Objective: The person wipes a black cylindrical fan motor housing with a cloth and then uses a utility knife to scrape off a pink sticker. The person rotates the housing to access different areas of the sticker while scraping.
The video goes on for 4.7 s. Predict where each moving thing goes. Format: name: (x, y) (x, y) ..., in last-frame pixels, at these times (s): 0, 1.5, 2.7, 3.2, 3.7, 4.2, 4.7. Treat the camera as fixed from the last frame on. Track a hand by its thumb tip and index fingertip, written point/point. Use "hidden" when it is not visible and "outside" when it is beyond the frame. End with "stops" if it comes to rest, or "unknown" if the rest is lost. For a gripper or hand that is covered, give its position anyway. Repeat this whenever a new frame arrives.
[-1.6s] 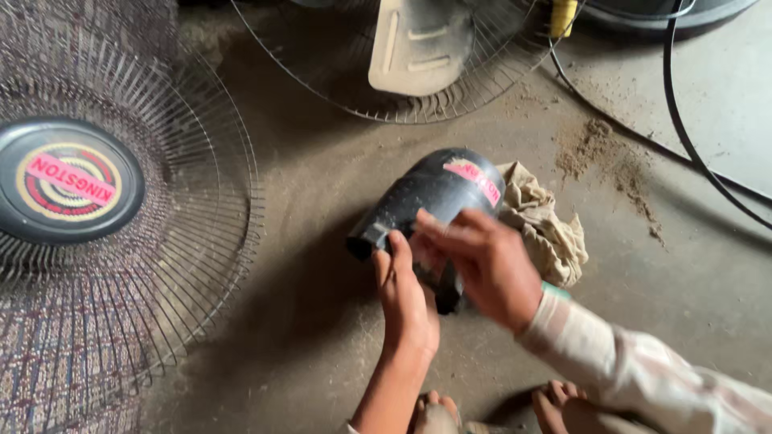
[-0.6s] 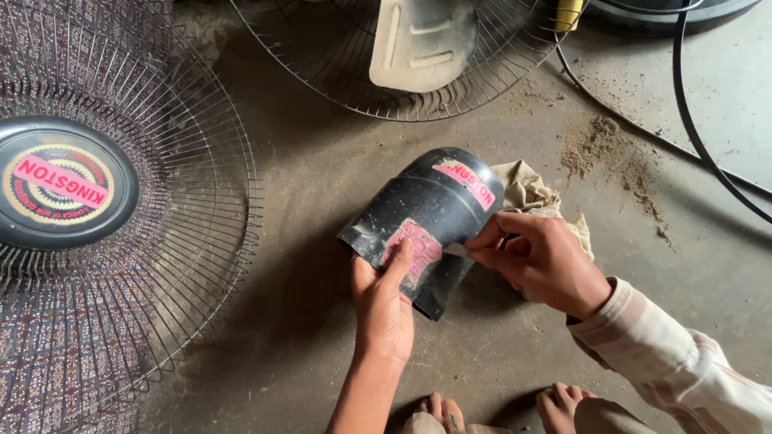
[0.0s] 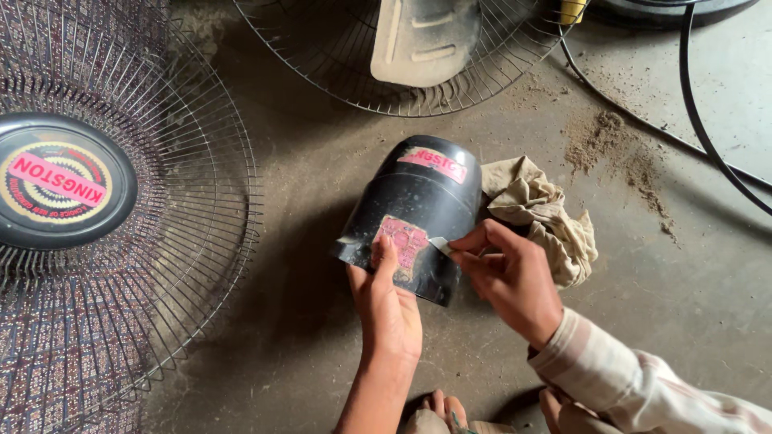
green-handled utility knife: (446, 247) (434, 240) (448, 228) (437, 234) (434, 248) (449, 231) (428, 247)
left hand: (386, 240)/(370, 222) (408, 245)/(391, 224) (394, 239)/(405, 220) (396, 239)/(402, 220) (397, 228)/(408, 221) (384, 227)/(396, 210) (396, 222)/(387, 209)
right hand: (458, 260)/(459, 249) (440, 244)/(441, 230) (450, 237)/(449, 215) (442, 238)/(428, 221) (435, 242)/(425, 229) (443, 236)/(440, 217) (429, 253)/(423, 240)

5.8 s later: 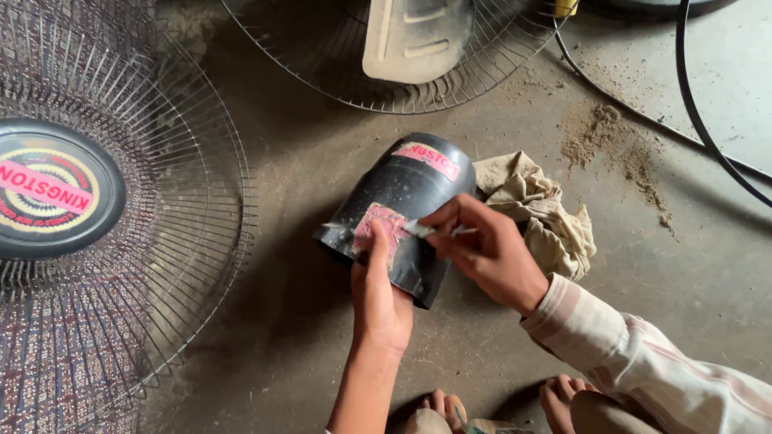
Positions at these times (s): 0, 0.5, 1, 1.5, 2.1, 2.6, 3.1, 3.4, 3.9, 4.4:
left hand: (373, 225)/(386, 211) (360, 225)/(388, 207) (359, 220)/(383, 206) (359, 218)/(389, 204) (354, 212)/(388, 197) (349, 213)/(386, 202) (366, 214)/(399, 202) (382, 222)/(401, 206) (388, 225)/(398, 209) (377, 220)/(392, 206)
right hand: (434, 242)/(426, 223) (438, 229)/(431, 215) (431, 238)/(427, 228) (436, 226)/(432, 209) (429, 227)/(430, 221) (433, 224)/(428, 206) (443, 226)/(448, 225) (439, 229)/(450, 246) (435, 229)/(444, 245) (435, 225)/(451, 243)

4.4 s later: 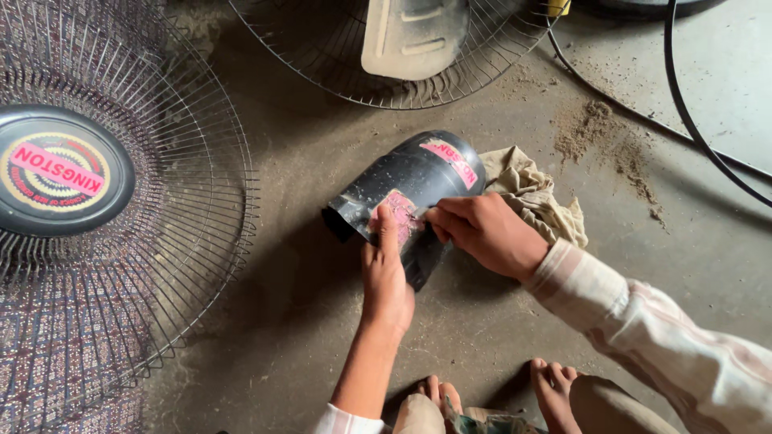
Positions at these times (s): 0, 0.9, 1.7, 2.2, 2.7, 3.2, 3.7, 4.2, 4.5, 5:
green-handled utility knife: (427, 217) (431, 207) (427, 205) (422, 218) (419, 214) (418, 212) (441, 209) (451, 224) (458, 238) (461, 224)
left hand: (379, 211)/(394, 199) (386, 212)/(396, 196) (384, 210)/(396, 192) (380, 211)/(387, 194) (370, 205)/(385, 193) (374, 205)/(385, 192) (381, 215)/(395, 201) (388, 210)/(399, 199) (372, 206)/(406, 192) (342, 198)/(382, 183)
right hand: (435, 216)/(451, 234) (436, 208)/(447, 222) (429, 202)/(439, 223) (427, 220)/(430, 225) (427, 209)/(444, 232) (430, 229)/(424, 226) (448, 218)/(460, 226) (424, 239)/(428, 222) (440, 248)/(437, 229) (454, 239)/(449, 223)

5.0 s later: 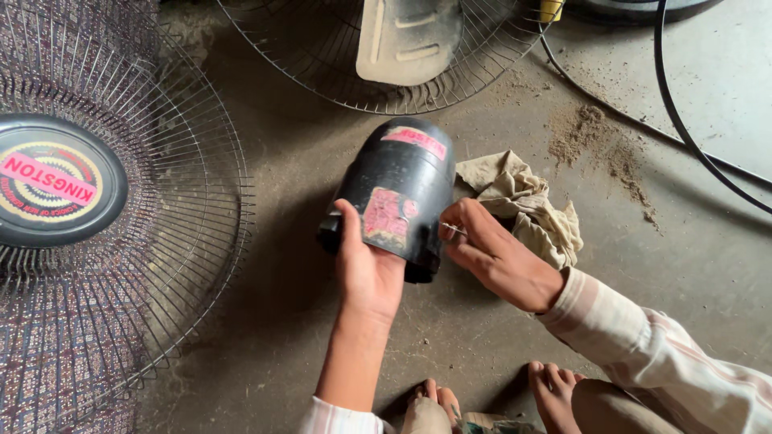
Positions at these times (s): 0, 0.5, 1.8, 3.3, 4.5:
black fan motor housing: (393, 194) (403, 201) (411, 194) (405, 200) (399, 191)
green-handled utility knife: (456, 230) (435, 214) (430, 225) (422, 209) (429, 206)
left hand: (338, 205)/(378, 189) (342, 215)/(388, 195) (406, 207)/(400, 196) (379, 202)/(395, 195) (380, 201)/(391, 188)
right hand: (450, 245)/(444, 230) (447, 218)/(437, 203) (432, 240)/(432, 231) (431, 216)/(446, 223) (436, 209)/(448, 225)

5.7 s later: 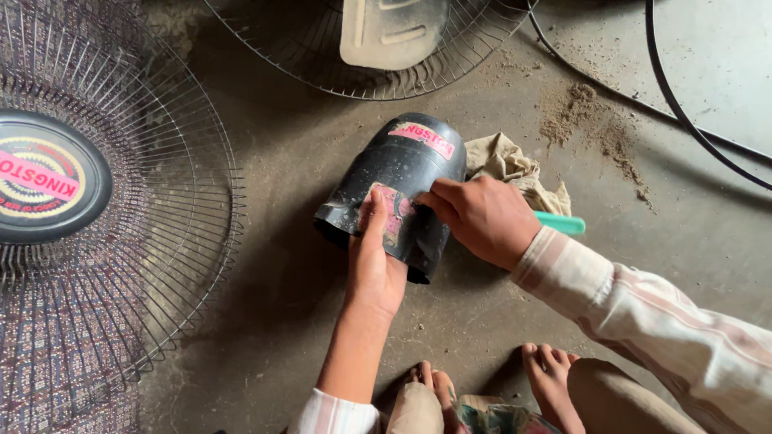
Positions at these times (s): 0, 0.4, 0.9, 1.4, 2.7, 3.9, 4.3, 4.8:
black fan motor housing: (393, 187) (396, 190) (397, 196) (402, 184) (407, 179) (408, 183) (400, 192) (410, 195)
green-handled utility knife: (423, 200) (421, 198) (423, 201) (417, 203) (438, 244) (423, 262) (484, 167) (456, 204)
left hand: (374, 197)/(387, 185) (376, 193)/(385, 184) (373, 196)/(385, 188) (382, 190)/(391, 180) (395, 192)/(411, 180) (386, 188)/(405, 182) (409, 203)/(397, 181) (354, 196)/(378, 191)
right hand: (426, 202)/(439, 203) (427, 205)/(436, 200) (431, 204)/(448, 207) (426, 205)/(442, 199) (431, 253)/(428, 223) (422, 265)/(415, 234) (491, 208)/(475, 172) (472, 217)/(465, 224)

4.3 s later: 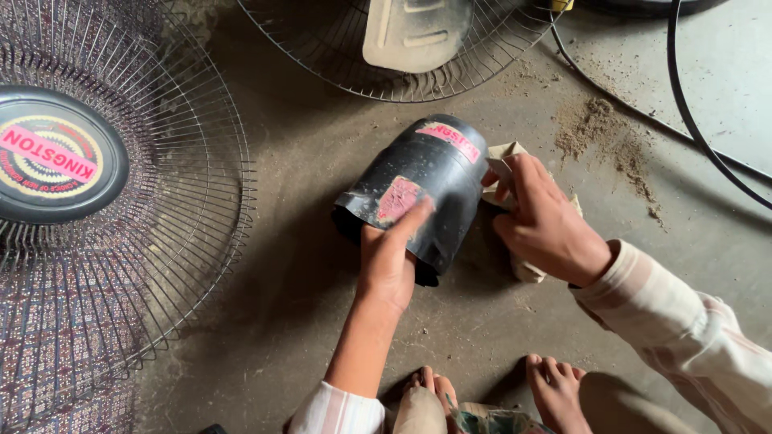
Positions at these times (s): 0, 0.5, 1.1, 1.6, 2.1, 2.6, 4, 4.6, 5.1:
black fan motor housing: (416, 193) (426, 197) (432, 191) (436, 186) (430, 195) (435, 191) (426, 187) (430, 171) (425, 182)
green-handled utility knife: (502, 172) (472, 207) (459, 220) (446, 221) (462, 229) (460, 223) (432, 216) (423, 193) (443, 231)
left hand: (426, 204)/(413, 182) (371, 194)/(393, 191) (397, 199)/(414, 199) (413, 215)/(433, 215) (400, 213)/(419, 212) (405, 216)/(424, 216) (385, 193)/(418, 197) (382, 199)/(424, 195) (367, 192)/(406, 181)
right hand: (506, 214)/(493, 177) (488, 221)/(480, 228) (467, 226)/(464, 246) (452, 223)/(444, 245) (474, 234)/(482, 262) (472, 226)/(466, 226) (446, 224)/(441, 217) (417, 215)/(427, 195) (442, 251)/(439, 233)

